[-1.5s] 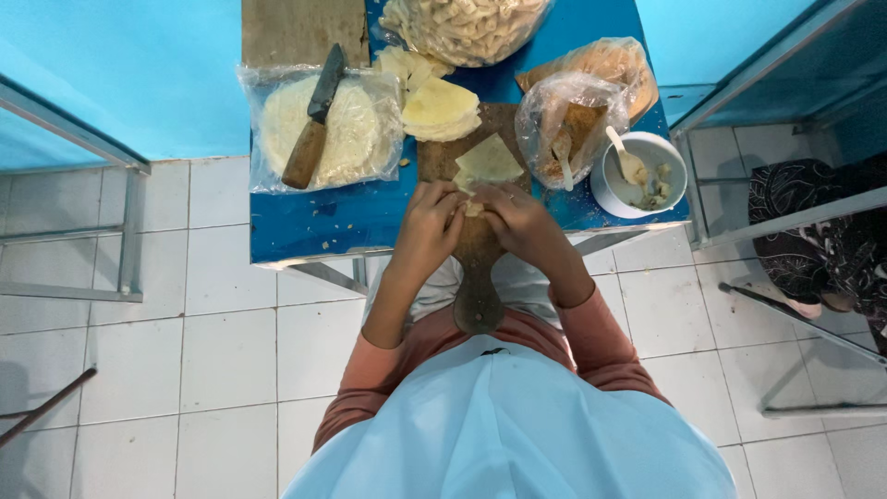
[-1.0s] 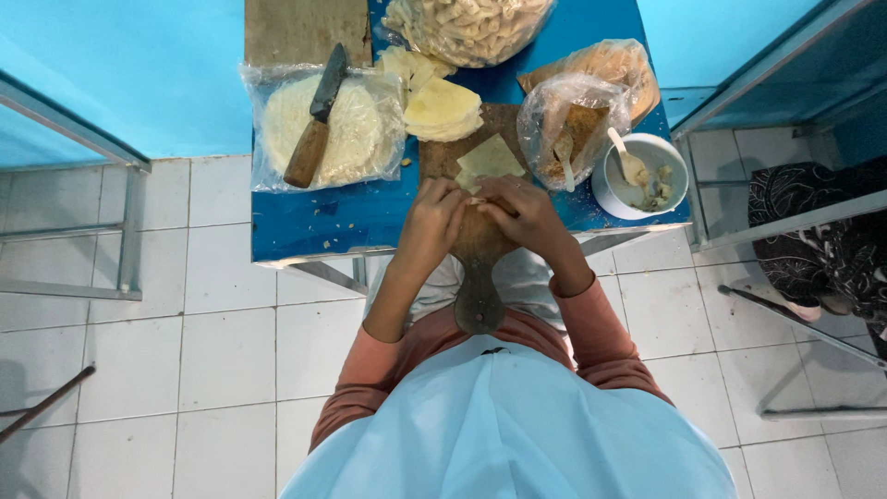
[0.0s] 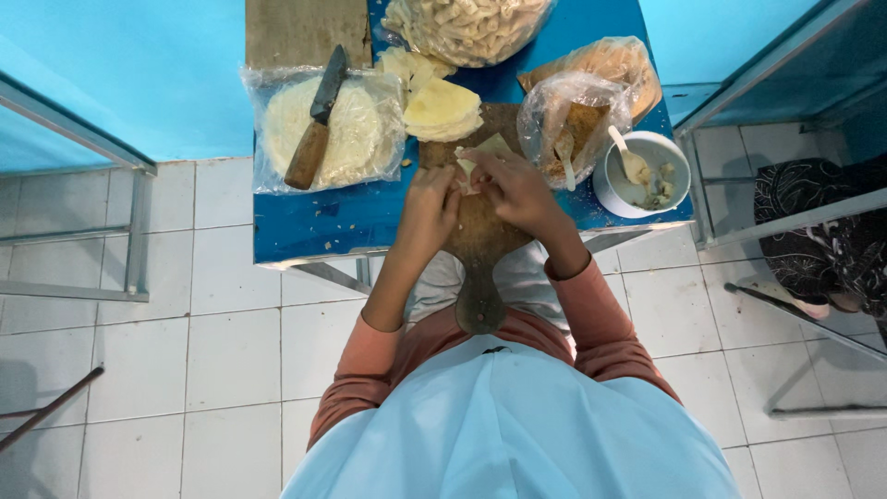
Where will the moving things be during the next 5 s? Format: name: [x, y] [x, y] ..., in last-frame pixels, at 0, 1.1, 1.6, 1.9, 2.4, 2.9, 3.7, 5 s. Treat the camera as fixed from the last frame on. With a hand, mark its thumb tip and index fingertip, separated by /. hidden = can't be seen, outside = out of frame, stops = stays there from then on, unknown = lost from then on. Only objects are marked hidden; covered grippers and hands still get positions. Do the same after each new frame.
thin pastry wrapper: [467, 182] [453, 163] [474, 157] hidden hidden hidden hidden hidden
thin pastry wrapper: [495, 148] [495, 148] [495, 148] [495, 148] [495, 148] [495, 148] [493, 163] [465, 204]
small white plastic spoon: [565, 158] [565, 158] [565, 158] [565, 158] [565, 158] [571, 147] [585, 160] [482, 202]
left hand: [457, 192]/[460, 180] [440, 170]/[437, 160] [463, 179]/[444, 153] [458, 178]/[441, 152] [476, 174]/[460, 155] [479, 157]/[472, 134] [479, 149]/[472, 130] [445, 204]/[437, 188]
right hand: [484, 187]/[463, 149] [467, 167]/[452, 126] [487, 163]/[501, 107] unknown

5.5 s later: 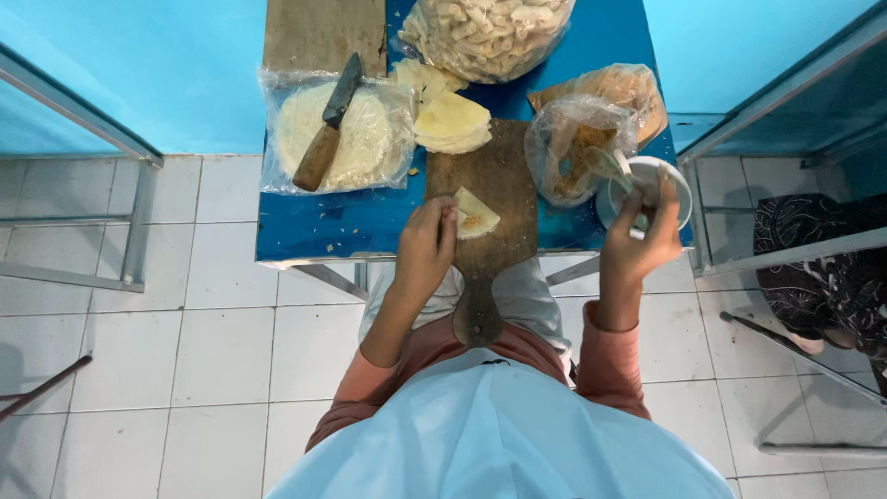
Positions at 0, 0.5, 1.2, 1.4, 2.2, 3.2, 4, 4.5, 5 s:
thin pastry wrapper: [474, 215] [473, 214] [469, 209] [469, 214] [467, 204] [465, 202] [451, 188] [466, 172] hidden
small white plastic spoon: [610, 169] [576, 180] stops
left hand: [453, 216]/[452, 207] [461, 227]/[463, 216] [463, 228]/[462, 217] [463, 230]/[463, 223] [460, 222]/[460, 216] [454, 208]/[456, 203] [440, 187]/[441, 174] [455, 198]/[432, 162] [458, 216]/[434, 182]
right hand: [630, 191]/[647, 175] [491, 227]/[506, 191] [476, 232]/[479, 198] [483, 241]/[480, 210] [475, 221]/[473, 200] [475, 204]/[463, 170] [479, 215]/[461, 164] [480, 186]/[490, 121] outside

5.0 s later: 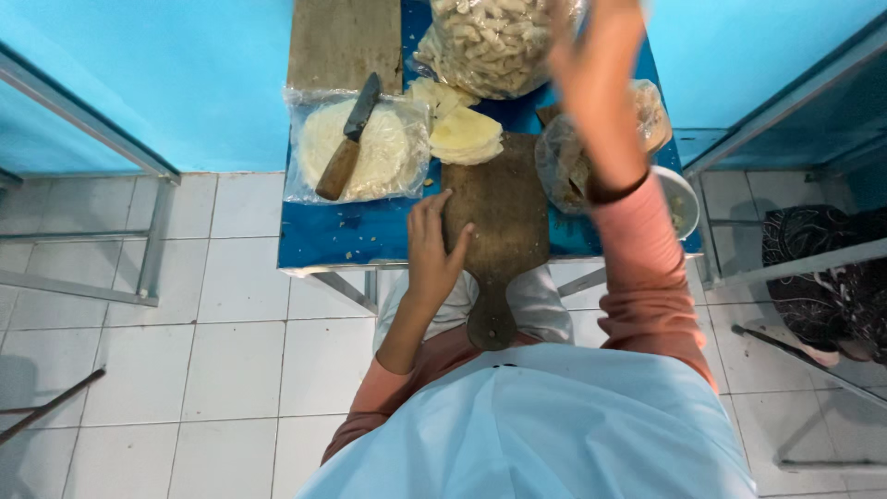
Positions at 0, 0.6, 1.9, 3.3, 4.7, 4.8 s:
small stack of yellow pastry wrappers: hidden [458, 129] [496, 227] [437, 216] stops
left hand: [470, 225]/[447, 192] [463, 228]/[443, 196] [480, 233]/[475, 227] [491, 244]/[481, 238] [434, 231]/[441, 233] [429, 227]/[433, 226]
right hand: [560, 13]/outside [469, 136]/[454, 94] [512, 236]/[534, 196] [507, 258]/[537, 212] [538, 229]/[551, 192] [548, 222]/[562, 188]

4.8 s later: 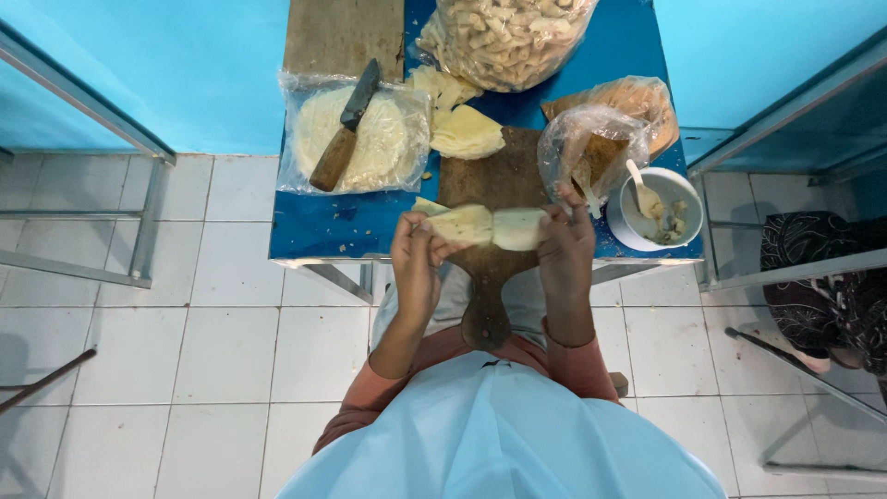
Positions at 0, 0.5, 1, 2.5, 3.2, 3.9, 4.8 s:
thin pastry wrapper: [517, 229] [487, 184] [490, 187] [502, 180] [499, 181] [509, 170] [509, 170]
thin pastry wrapper: [462, 225] [431, 218] [434, 222] [441, 224] [442, 224] [471, 236] [506, 187]
left hand: [425, 222]/[429, 220] [401, 223]/[404, 217] [407, 225]/[411, 224] [418, 228]/[421, 223] [420, 226]/[423, 222] [453, 224]/[453, 240] [484, 182]/[488, 144]
right hand: [547, 221]/[563, 186] [494, 199]/[517, 150] [515, 192]/[516, 151] [521, 167]/[510, 129] [511, 178]/[502, 128] [490, 242]/[497, 196] [523, 185]/[539, 145]

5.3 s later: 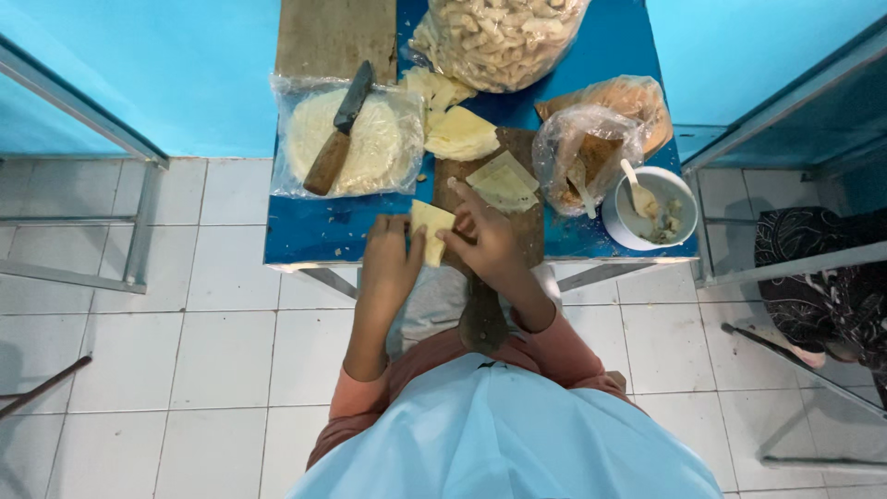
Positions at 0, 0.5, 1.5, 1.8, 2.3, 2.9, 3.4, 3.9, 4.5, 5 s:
small stack of yellow pastry wrappers: [431, 230] [452, 229] [459, 241] [436, 237] [431, 234] [467, 234] [469, 237] [473, 241] [473, 242] [428, 246]
thin pastry wrapper: hidden hidden [493, 232] [537, 205] [497, 200] stops
left hand: [422, 230]/[410, 222] [450, 237]/[434, 209] [446, 243]/[443, 228] [421, 240]/[418, 223] [417, 240]/[412, 225] [462, 247]/[458, 236] [467, 249]/[461, 238] [474, 252]/[464, 243] [471, 254]/[463, 243] [410, 247]/[407, 228]
right hand: [442, 236]/[456, 186] [460, 242]/[475, 201] [510, 226]/[512, 198] [564, 197]/[581, 174] [506, 222]/[508, 210] [469, 260]/[490, 221] [484, 255]/[504, 213] [488, 252]/[506, 211] [480, 257]/[509, 207] [555, 207]/[581, 172]

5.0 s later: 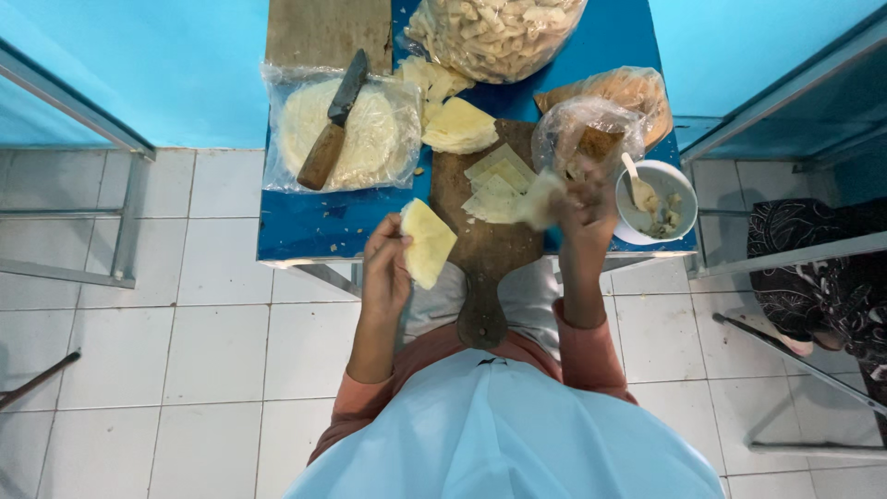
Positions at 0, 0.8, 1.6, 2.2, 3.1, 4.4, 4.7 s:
small stack of yellow pastry wrappers: [427, 243] [436, 240] [470, 245] [475, 252] [425, 234] [459, 127] [471, 129]
thin pastry wrapper: [542, 201] [484, 218] [492, 215] stops
thin pastry wrapper: hidden hidden hidden hidden [540, 227] [493, 231] [498, 234]
left hand: [407, 241]/[404, 222] [420, 239]/[415, 220] [467, 250]/[458, 240] [473, 254]/[469, 253] [397, 235]/[399, 231] [457, 96]/[447, 71] [559, 382]/[627, 395]
right hand: [554, 200]/[580, 165] [487, 235]/[494, 219] [482, 254]/[503, 208] [484, 252]/[502, 205] [565, 221]/[586, 196] [519, 241]/[532, 221] [562, 234]/[575, 223]

